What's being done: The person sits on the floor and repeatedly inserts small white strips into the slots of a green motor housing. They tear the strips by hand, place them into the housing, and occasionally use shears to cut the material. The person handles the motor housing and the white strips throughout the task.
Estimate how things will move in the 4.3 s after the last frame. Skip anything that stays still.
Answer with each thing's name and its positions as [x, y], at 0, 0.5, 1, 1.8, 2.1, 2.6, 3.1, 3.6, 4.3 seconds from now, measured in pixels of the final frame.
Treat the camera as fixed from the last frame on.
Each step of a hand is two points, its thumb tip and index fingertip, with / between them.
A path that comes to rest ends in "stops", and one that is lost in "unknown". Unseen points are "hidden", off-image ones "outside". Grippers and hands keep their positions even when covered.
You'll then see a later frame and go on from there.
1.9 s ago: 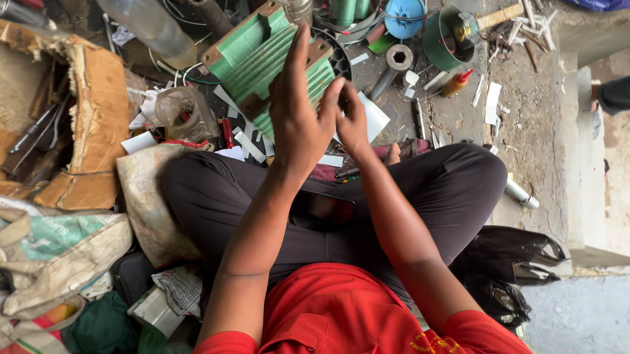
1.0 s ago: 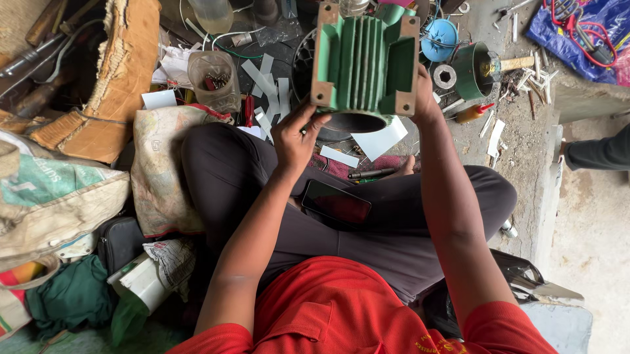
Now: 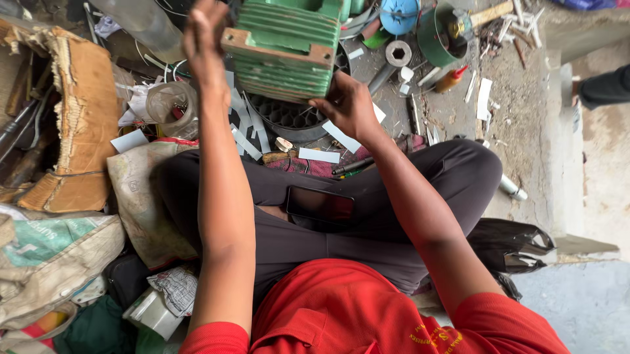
green motor housing: [285, 47] [289, 69] [284, 62] stops
left hand: [199, 16]/[211, 1] [295, 58]/[276, 73] [294, 95]/[271, 95] [294, 94]/[279, 69] [253, 64]/[263, 46] [223, 63]/[253, 52] [216, 60]/[251, 51] [209, 60]/[248, 52] [210, 42]/[236, 32]
right hand: [311, 103]/[329, 97] [346, 134]/[346, 124] [316, 147]/[318, 147] [313, 141]/[314, 143] [267, 150]/[260, 143] [243, 69]/[261, 56] [243, 67]/[259, 53] [243, 64]/[258, 56] [236, 122]/[229, 112]

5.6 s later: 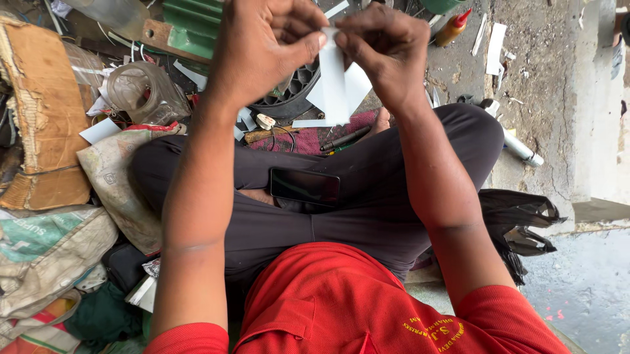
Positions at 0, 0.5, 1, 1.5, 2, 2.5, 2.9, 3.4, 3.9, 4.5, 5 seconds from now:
white insulation strip: [334, 79] [328, 111] [320, 153] [320, 154] [319, 150] [320, 148] [321, 148] [326, 146] [332, 156] [318, 151] [308, 156]
left hand: [327, 35]/[323, 24] [319, 77]/[314, 61] [303, 132]/[297, 123] [300, 128]/[298, 116] [305, 133]/[300, 121] [305, 131]/[302, 121] [305, 126]/[304, 121] [313, 124]/[311, 118] [311, 130]/[309, 123] [308, 130]/[305, 121] [294, 139]/[289, 132]
right hand: [341, 36]/[342, 30] [330, 76]/[329, 66] [312, 129]/[309, 119] [310, 130]/[308, 117] [315, 123]/[317, 120] [315, 121]/[317, 120] [316, 124]/[316, 119] [323, 121]/[327, 120] [325, 121]/[326, 120] [315, 126]/[318, 120] [346, 101]/[347, 104]

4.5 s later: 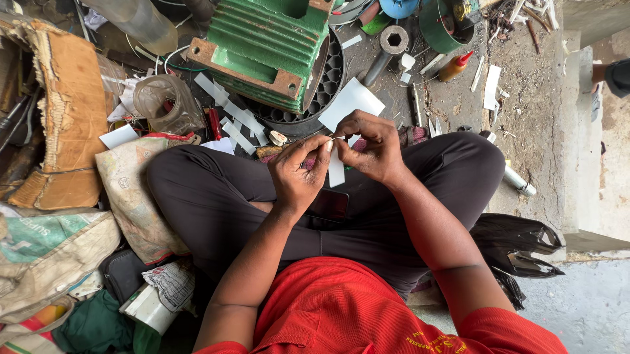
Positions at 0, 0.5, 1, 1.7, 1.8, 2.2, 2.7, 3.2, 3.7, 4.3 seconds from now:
white insulation strip: [337, 165] [328, 169] [324, 168] [343, 151] [333, 148] [325, 154] [324, 152] [307, 135] [316, 157] [310, 175]
left hand: [329, 145]/[327, 137] [316, 152]/[313, 145] [320, 148]/[315, 142] [288, 132]/[282, 126] [303, 142]/[299, 133] [320, 146]/[318, 140] [311, 143]/[309, 137] [285, 131]/[285, 125] [304, 154]/[297, 139] [302, 149]/[300, 141]
right hand: [335, 142]/[338, 137] [366, 122]/[366, 125] [326, 150]/[327, 143] [349, 136]/[351, 132] [336, 138]/[336, 134] [328, 148]/[333, 140] [334, 147]/[332, 134] [320, 155]/[319, 137] [326, 140]/[324, 135] [314, 157]/[310, 145]

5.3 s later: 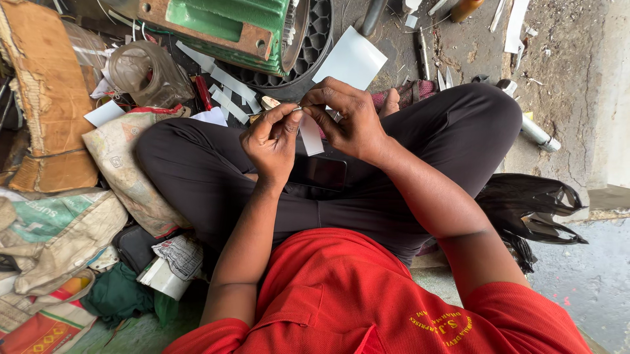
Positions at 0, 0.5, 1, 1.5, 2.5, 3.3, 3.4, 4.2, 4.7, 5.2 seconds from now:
white insulation strip: [311, 134] [310, 133] [310, 136] [311, 133] [311, 137] [305, 122] [317, 140] [316, 122] [297, 124] [307, 105]
left hand: [299, 113]/[292, 106] [299, 114]/[294, 105] [295, 114]/[295, 109] [292, 114]/[292, 109] [304, 126]/[301, 123] [302, 121]/[292, 113] [303, 118]/[297, 113] [300, 123]/[297, 119] [292, 120]/[287, 120] [291, 125]/[288, 111]
right hand: [307, 112]/[305, 103] [309, 111]/[309, 105] [305, 115]/[305, 106] [304, 115]/[301, 107] [309, 128]/[312, 121] [308, 126]/[310, 114] [313, 125]/[312, 112] [315, 126]/[317, 116] [340, 107]/[341, 99] [299, 134]/[299, 128]

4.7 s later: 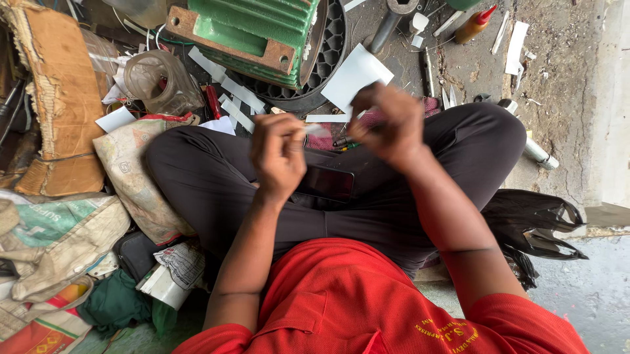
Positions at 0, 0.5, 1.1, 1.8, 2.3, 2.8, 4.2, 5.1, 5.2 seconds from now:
green motor housing: [252, 35] [252, 35] [252, 35] [252, 35] [267, 39] [266, 53] [260, 61] [267, 49] [274, 51]
white insulation strip: [311, 130] [322, 113] [309, 124] [321, 90] hidden hidden [311, 73] hidden hidden
left hand: [307, 126]/[302, 126] [305, 131]/[302, 117] [302, 124]/[300, 121] [284, 89]/[279, 83] [293, 35]/outside [295, 59]/[281, 12] [258, 57]/[250, 30] [310, 73]/[298, 74] [309, 70]/[299, 71]
right hand: [353, 116]/[355, 108] [313, 140]/[314, 134] [319, 135]/[309, 112] [323, 104]/[324, 84] [314, 71]/[313, 61] [314, 77]/[310, 70] [316, 86]/[320, 80] [313, 79]/[317, 71] [316, 76]/[318, 67]

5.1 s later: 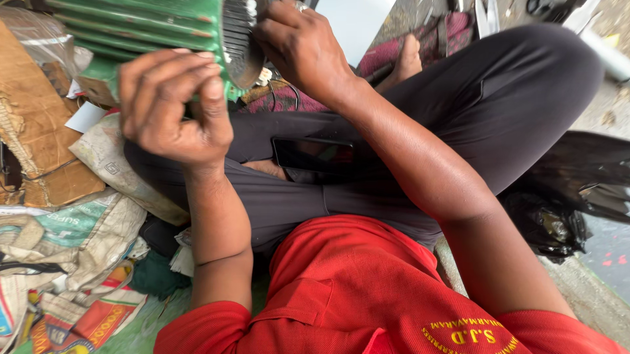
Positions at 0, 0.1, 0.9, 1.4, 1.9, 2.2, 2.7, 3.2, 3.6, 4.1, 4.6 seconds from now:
green motor housing: [153, 41] [160, 44] [157, 51] [201, 49] [268, 25] [270, 19] [271, 6] outside outside outside outside
left hand: [217, 72]/[212, 67] [214, 68]/[212, 62] [47, 62]/[53, 18] [145, 150]/[130, 122] [235, 108]/[231, 97] [241, 86]/[232, 71] [209, 64]/[225, 58] [209, 58]/[228, 51] [206, 57]/[217, 49] [199, 54]/[212, 50] [212, 57]/[219, 51]
right hand: [259, 44]/[261, 34] [263, 39]/[263, 26] [263, 28]/[269, 16] outside outside outside outside outside outside outside outside

